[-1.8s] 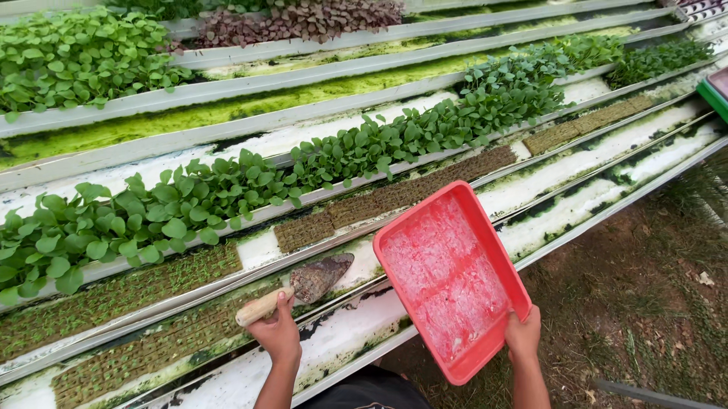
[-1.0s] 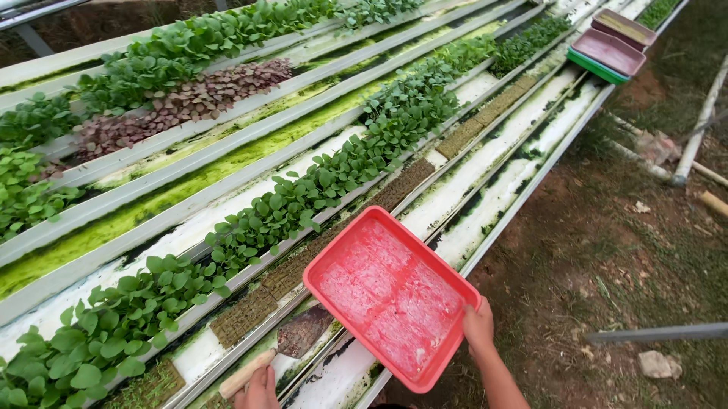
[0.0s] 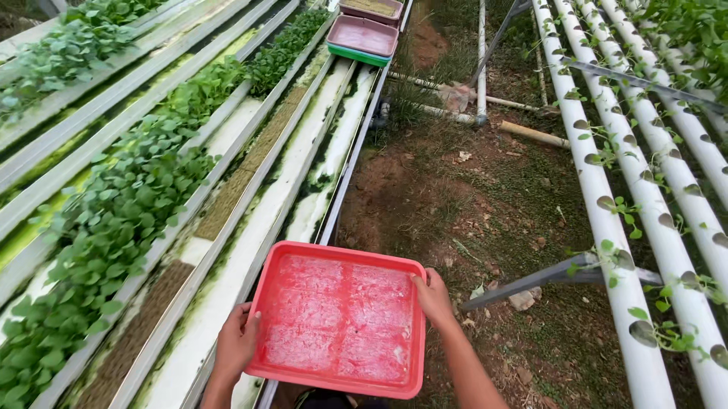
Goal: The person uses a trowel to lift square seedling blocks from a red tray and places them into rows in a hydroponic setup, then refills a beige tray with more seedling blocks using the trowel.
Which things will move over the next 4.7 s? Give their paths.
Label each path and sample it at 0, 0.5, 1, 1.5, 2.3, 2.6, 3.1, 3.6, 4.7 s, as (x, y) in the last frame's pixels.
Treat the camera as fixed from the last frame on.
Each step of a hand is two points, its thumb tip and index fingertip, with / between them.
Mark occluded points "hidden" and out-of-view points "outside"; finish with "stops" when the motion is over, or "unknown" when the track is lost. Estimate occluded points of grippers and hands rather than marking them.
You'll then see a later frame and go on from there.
red plastic tray: (338, 318) (385, 164) (400, 84) (386, 38) (366, 30) (366, 30) (367, 28) (375, 33) (375, 33)
left hand: (257, 313)/(261, 307) (323, 173)/(320, 174) (347, 100)/(343, 96) (335, 65)/(330, 57) (322, 57)/(321, 52) (321, 55)/(320, 52) (327, 51)/(318, 51) (336, 28)/(321, 31) (332, 9)/(334, 20)
right hand: (414, 274)/(412, 277) (435, 194)/(431, 194) (438, 119)/(435, 121) (415, 67)/(413, 71) (393, 62)/(396, 64) (393, 64)/(393, 65) (391, 64)/(397, 65) (394, 31)/(393, 45) (404, 15)/(400, 14)

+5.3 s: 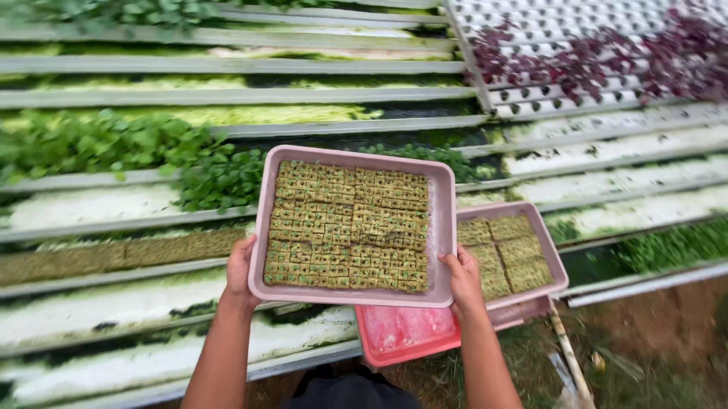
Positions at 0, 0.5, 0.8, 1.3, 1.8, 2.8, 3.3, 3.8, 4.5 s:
pinkish-beige seedling tray: (354, 226) (201, 273) (70, 328) outside outside outside outside outside outside
rockwool seedling block: (388, 269) (260, 292) (147, 331) outside outside outside outside outside outside
rockwool seedling block: (390, 228) (240, 253) (112, 297) outside outside outside outside outside outside
left hand: (253, 239)/(271, 236) (116, 345)/(135, 315) outside/(22, 391) outside outside outside outside outside outside
right hand: (441, 257)/(440, 244) (309, 254)/(305, 241) (206, 279)/(206, 271) (24, 326)/(23, 315) outside outside outside outside outside

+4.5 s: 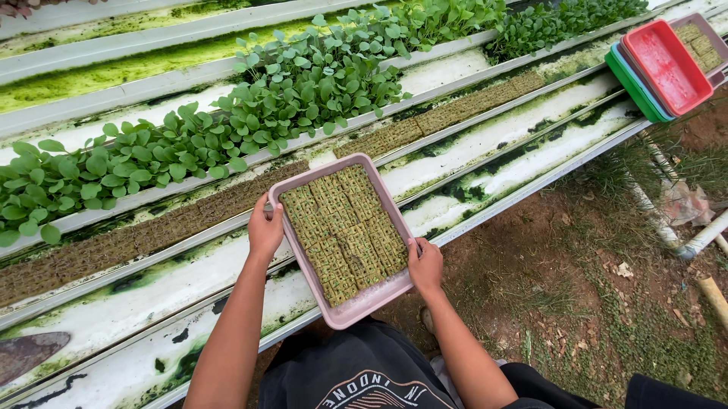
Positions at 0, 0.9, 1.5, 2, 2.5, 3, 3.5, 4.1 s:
wooden-handled trowel: (23, 354) (23, 354) outside outside (196, 271) (371, 271) (403, 309) (407, 336)
left hand: (276, 206)/(266, 195) (62, 400)/(33, 386) (79, 391)/(36, 372) (28, 397)/(7, 386) (192, 236)/(189, 216) (343, 247)/(341, 240) (356, 325)/(349, 298) (349, 309)/(354, 294)
right hand: (412, 240)/(408, 244) (95, 346)/(89, 340) outside outside (228, 317)/(228, 279) (387, 319)/(390, 311) (439, 340)/(437, 339) (442, 368)/(447, 368)

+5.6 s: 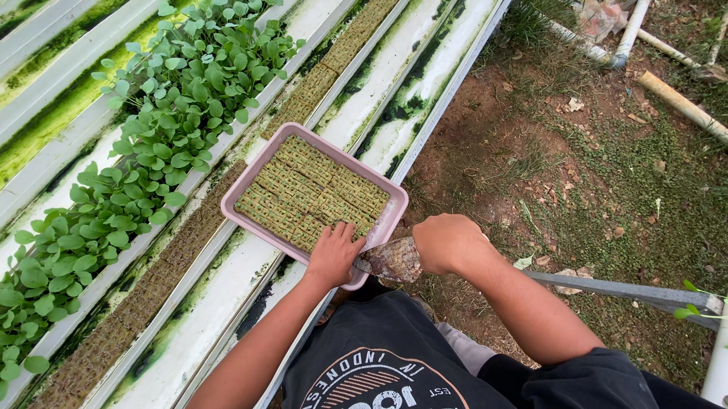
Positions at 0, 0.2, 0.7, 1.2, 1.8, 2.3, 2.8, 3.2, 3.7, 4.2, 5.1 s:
wooden-handled trowel: (395, 260) (390, 260) (374, 268) (373, 264) (377, 259) (368, 260) (374, 258) (357, 240) (207, 309) outside outside
rockwool seedling block: (312, 235) (312, 235) (312, 235) (312, 235) (340, 251) (336, 248) (348, 253) (327, 244) (175, 341) outside outside
left hand: (350, 274)/(361, 243) (345, 269)/(354, 245) (344, 266)/(350, 243) (347, 277)/(354, 245) (336, 265)/(352, 231) (331, 265)/(348, 230) (349, 271)/(367, 232) (323, 260)/(328, 219) (205, 350)/(174, 319) outside outside
right hand: (430, 252)/(433, 254) (419, 262)/(427, 265) (400, 285)/(405, 273) (399, 281)/(403, 274) (404, 270)/(405, 265) (393, 274)/(395, 269) (392, 271)/(392, 265) (377, 254)/(380, 244) (230, 303)/(228, 292) outside outside

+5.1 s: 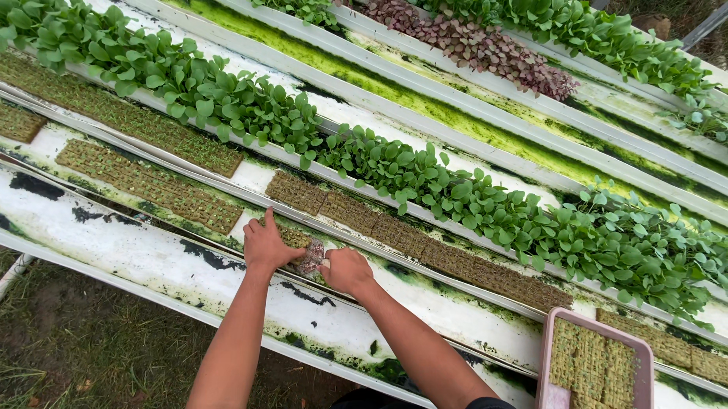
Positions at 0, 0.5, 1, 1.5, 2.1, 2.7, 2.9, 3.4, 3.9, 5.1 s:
wooden-handled trowel: (311, 257) (321, 254) (322, 255) (342, 257) (453, 311) outside outside outside outside outside
rockwool seedling block: (588, 400) (588, 400) (588, 400) (588, 400) (588, 400) (588, 400) (588, 400) (588, 400) (588, 400) outside
left hand: (310, 247)/(267, 208) (313, 272)/(303, 221) (310, 261)/(314, 251) (311, 260)/(313, 248) (363, 278)/(363, 264) (546, 405)/outside outside outside outside outside
right hand: (321, 269)/(327, 266) (329, 265)/(334, 262) (332, 266)/(337, 262) (364, 271)/(369, 265) (484, 350)/(487, 345) outside outside outside outside outside

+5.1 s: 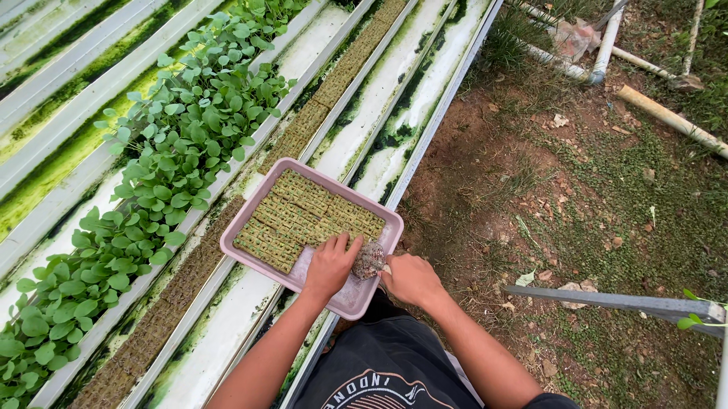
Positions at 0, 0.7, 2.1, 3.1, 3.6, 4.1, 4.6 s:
wooden-handled trowel: (367, 260) (374, 263) outside outside (176, 379) (238, 333) (365, 269)
rockwool seedling block: (331, 236) (344, 246) outside outside outside outside hidden
left hand: (351, 246)/(358, 238) (356, 282)/(342, 247) outside outside outside (185, 389)/(171, 363) (346, 247)/(349, 229)
right hand: (384, 272)/(389, 265) (387, 271)/(389, 268) outside/(174, 403) outside/(169, 403) (200, 355)/(206, 342) (273, 323)/(284, 309) (391, 280)/(403, 282)

